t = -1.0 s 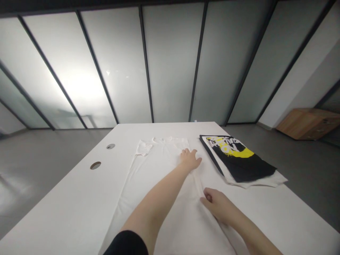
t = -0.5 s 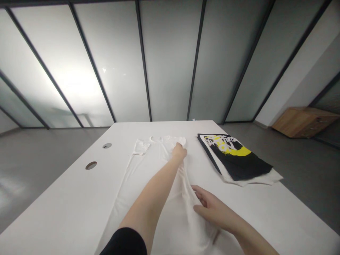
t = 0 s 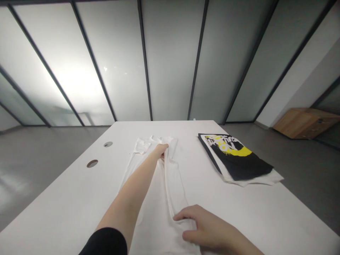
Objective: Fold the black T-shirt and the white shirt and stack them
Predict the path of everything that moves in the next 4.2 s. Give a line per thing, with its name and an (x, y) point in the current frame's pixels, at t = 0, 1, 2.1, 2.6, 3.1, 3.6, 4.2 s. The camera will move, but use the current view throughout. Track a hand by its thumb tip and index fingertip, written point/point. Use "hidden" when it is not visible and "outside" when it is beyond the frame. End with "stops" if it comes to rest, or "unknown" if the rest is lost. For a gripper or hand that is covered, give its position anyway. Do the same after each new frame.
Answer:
white shirt: (158, 191) (157, 187) (156, 187) (155, 187) (151, 170) (146, 168) (150, 175)
left hand: (169, 144)/(167, 145) (168, 143)/(168, 136) (164, 146)/(160, 137) (161, 147)/(162, 140) (179, 161)/(173, 153) (175, 152)/(170, 145) (179, 170)/(173, 160)
right hand: (190, 239)/(175, 218) (182, 253)/(169, 248) (175, 235)/(161, 230) (168, 254)/(162, 252) (171, 240)/(162, 206) (171, 244)/(158, 217) (179, 208)/(175, 208)

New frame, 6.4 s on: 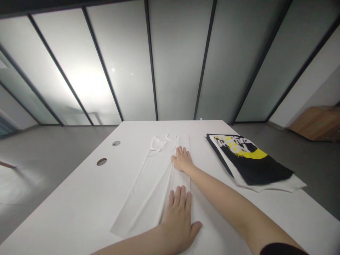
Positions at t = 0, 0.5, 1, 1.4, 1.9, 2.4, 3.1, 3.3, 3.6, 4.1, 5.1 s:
white shirt: (161, 178) (166, 174) (171, 176) (180, 176) (185, 183) (181, 185) (174, 186) stops
left hand: (202, 225)/(191, 194) (217, 253)/(216, 224) (150, 164)/(153, 165) (159, 180)/(162, 171) (162, 177)/(166, 172) (150, 165)/(149, 165) (142, 167)/(141, 160) (141, 167)/(141, 161) (125, 161)/(124, 157) (131, 157)/(131, 156) (135, 163)/(135, 160)
right hand: (173, 156)/(177, 148) (175, 146)/(175, 141) (179, 186)/(183, 171) (197, 182)/(195, 168) (202, 189)/(200, 182) (184, 247)/(175, 235) (194, 190)/(191, 175) (193, 192)/(189, 178) (200, 201)/(193, 185) outside (198, 254)/outside

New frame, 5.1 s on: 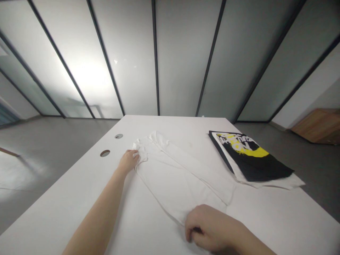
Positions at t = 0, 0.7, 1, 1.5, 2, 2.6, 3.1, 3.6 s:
white shirt: (176, 180) (176, 179) (175, 180) (174, 181) (178, 175) (176, 173) (175, 175) (174, 179)
left hand: (137, 155)/(138, 152) (129, 149)/(129, 151) (127, 154)/(127, 153) (127, 154)/(126, 151) (125, 154)/(123, 151) stops
right hand: (197, 239)/(186, 244) (205, 245)/(193, 250) (209, 246)/(195, 251) (195, 239)/(187, 236) (148, 169)/(144, 163) (140, 166)/(141, 164) (126, 163)/(127, 157) (133, 194)/(132, 178)

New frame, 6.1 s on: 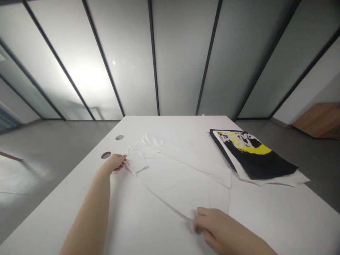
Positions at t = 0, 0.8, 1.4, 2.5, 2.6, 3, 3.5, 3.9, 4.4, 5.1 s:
white shirt: (178, 178) (180, 168) (180, 168) (177, 174) (177, 173) (173, 169) (173, 169) (170, 161) stops
left hand: (129, 156)/(125, 161) (150, 157)/(151, 150) (152, 159)/(151, 153) (163, 153)/(154, 150) (164, 150)/(156, 147) (165, 147)/(162, 141) (174, 150)/(165, 143) (174, 145)/(169, 138) (170, 142)/(169, 140) (162, 196)/(163, 191)
right hand: (210, 233)/(197, 235) (219, 183)/(217, 176) (228, 179)/(222, 174) (195, 206)/(188, 190) (194, 208)/(187, 191) (194, 227)/(181, 208) (193, 226)/(183, 221) (196, 223)/(184, 217) (194, 214)/(183, 200) (192, 210)/(182, 194)

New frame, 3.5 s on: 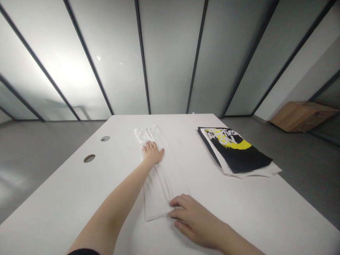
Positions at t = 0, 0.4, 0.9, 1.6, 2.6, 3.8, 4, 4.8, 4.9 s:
white shirt: (161, 169) (158, 161) (157, 160) (156, 159) (156, 160) (160, 184) (160, 185) (164, 194) (163, 193)
left hand: (163, 149)/(154, 142) (163, 145)/(158, 137) (158, 141)/(157, 139) (149, 198)/(150, 192) (152, 196)/(153, 199) (161, 221)/(165, 207) (159, 205)/(162, 186) (159, 158)/(158, 154) (160, 156)/(158, 150)
right hand: (179, 226)/(169, 222) (181, 223)/(170, 218) (180, 214)/(169, 200) (179, 209)/(169, 194) (177, 193)/(175, 197) (174, 215)/(168, 218) (173, 208)/(164, 196) (166, 161)/(164, 158) (165, 158)/(164, 152)

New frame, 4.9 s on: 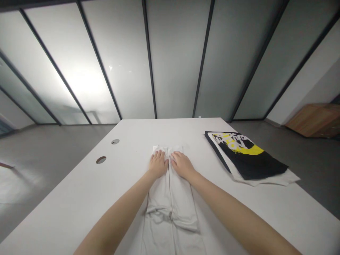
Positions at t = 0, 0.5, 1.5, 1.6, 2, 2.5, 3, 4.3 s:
white shirt: (171, 197) (170, 195) (171, 194) (170, 194) (171, 197) (171, 197) (171, 196) (171, 180)
left hand: (167, 160)/(165, 154) (166, 153)/(164, 147) (164, 154)/(161, 150) (162, 152)/(161, 152) (154, 155)/(153, 153) (156, 158)/(155, 157) (159, 151)/(157, 155) (158, 149)/(157, 146)
right hand: (172, 161)/(171, 156) (174, 153)/(172, 148) (177, 154)/(177, 149) (177, 154)/(177, 151) (182, 154)/(182, 154) (182, 160)/(182, 159) (176, 155)/(180, 151) (182, 155)/(180, 149)

